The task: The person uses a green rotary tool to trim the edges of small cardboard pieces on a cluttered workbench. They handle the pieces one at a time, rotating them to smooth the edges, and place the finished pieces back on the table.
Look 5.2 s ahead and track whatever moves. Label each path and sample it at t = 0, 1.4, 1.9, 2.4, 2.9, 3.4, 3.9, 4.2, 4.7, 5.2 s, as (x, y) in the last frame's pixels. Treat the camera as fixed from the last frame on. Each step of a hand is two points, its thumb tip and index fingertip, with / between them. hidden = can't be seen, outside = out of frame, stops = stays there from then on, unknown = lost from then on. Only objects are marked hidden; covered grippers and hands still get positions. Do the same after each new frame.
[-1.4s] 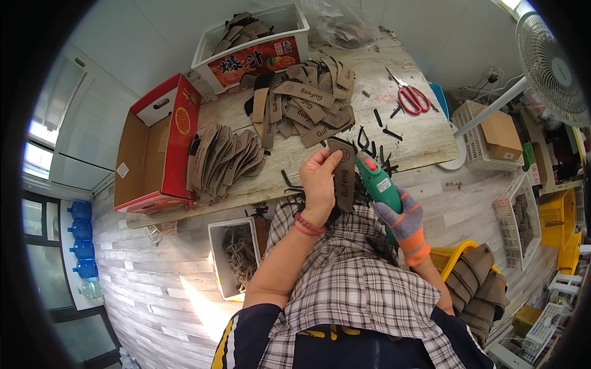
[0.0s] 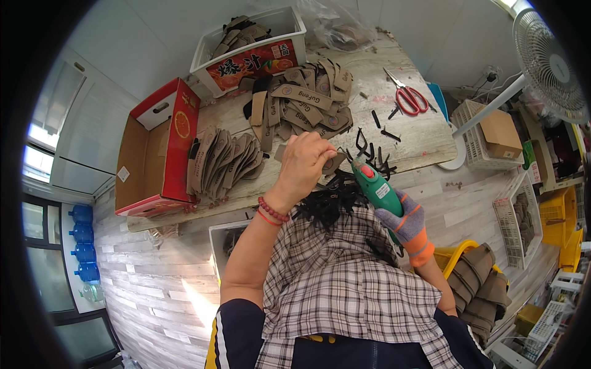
green rotary tool: (379, 190) (379, 190) (372, 191) (381, 187) (387, 188) (371, 190) (351, 187) (352, 181) (363, 185) (367, 181)
brown printed cardboard piece: (321, 161) (206, 157) hidden hidden hidden hidden hidden hidden hidden hidden
stack of brown cardboard pieces: (224, 162) (224, 162) (212, 150) (139, 106) (156, 161) (151, 167) stops
brown printed cardboard piece: hidden hidden hidden hidden hidden (257, 86) (248, 120) (291, 143) (320, 154) (328, 163)
left hand: (334, 153)/(330, 153) (240, 181)/(210, 144) (229, 168)/(209, 137) (166, 129)/(126, 94) (166, 174)/(148, 148) (257, 86)/(252, 76) (244, 119)/(247, 117) (279, 134)/(278, 130) (309, 143)/(305, 142) (320, 152)/(320, 150)
right hand: (376, 213)/(384, 191) (378, 208)/(383, 195) (371, 208)/(377, 194) (379, 204)/(385, 191) (383, 206)/(391, 191) (368, 209)/(375, 194) (349, 210)/(361, 187) (348, 204)/(360, 183) (357, 207)/(370, 184) (361, 204)/(373, 182)

